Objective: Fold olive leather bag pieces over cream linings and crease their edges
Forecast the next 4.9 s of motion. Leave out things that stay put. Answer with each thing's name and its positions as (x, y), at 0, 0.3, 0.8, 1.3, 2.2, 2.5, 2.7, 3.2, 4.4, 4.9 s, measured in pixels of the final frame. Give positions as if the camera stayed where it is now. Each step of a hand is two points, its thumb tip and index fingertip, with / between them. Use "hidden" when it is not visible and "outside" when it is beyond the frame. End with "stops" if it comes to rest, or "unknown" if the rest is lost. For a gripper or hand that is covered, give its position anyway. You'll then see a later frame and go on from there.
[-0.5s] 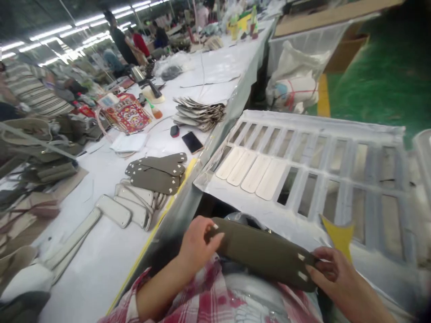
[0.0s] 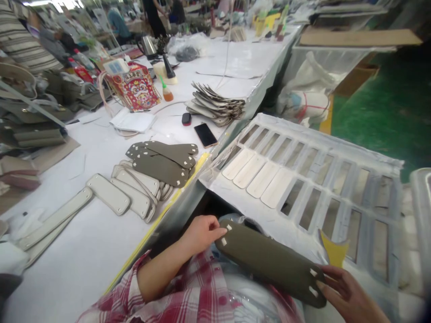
olive leather piece with white tabs: (271, 263) (267, 261) (266, 260) (264, 258) (259, 253) (260, 247) (261, 252) (271, 262) (275, 262) (271, 260)
left hand: (225, 230)/(218, 235) (226, 231)/(215, 233) (226, 231)/(214, 234) (225, 231)/(220, 223) (224, 231)/(225, 220) (223, 230)/(224, 221) (223, 229)/(226, 221) (254, 271)/(264, 238) (272, 282)/(276, 247) (281, 284)/(289, 253)

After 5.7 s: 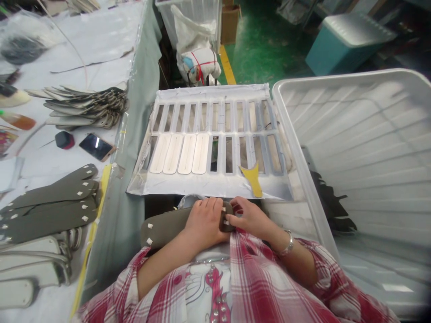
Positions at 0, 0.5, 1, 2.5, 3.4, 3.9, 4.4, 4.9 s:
olive leather piece with white tabs: (187, 225) (185, 226) (185, 225) (186, 222) (186, 224) (186, 226) (178, 228) (171, 230)
left hand: (230, 229)/(223, 207) (224, 235)/(229, 229) (223, 233)/(226, 221) (225, 226)/(220, 200) (222, 231)/(224, 207) (219, 236)/(224, 222) (155, 254)/(157, 235) (141, 256)/(147, 239)
right hand: (228, 216)/(229, 209) (229, 218)/(228, 209) (231, 218)/(238, 217) (230, 215)/(238, 226) (229, 215)/(240, 225) (229, 213)/(234, 213) (199, 239)/(187, 227) (184, 245)/(168, 231)

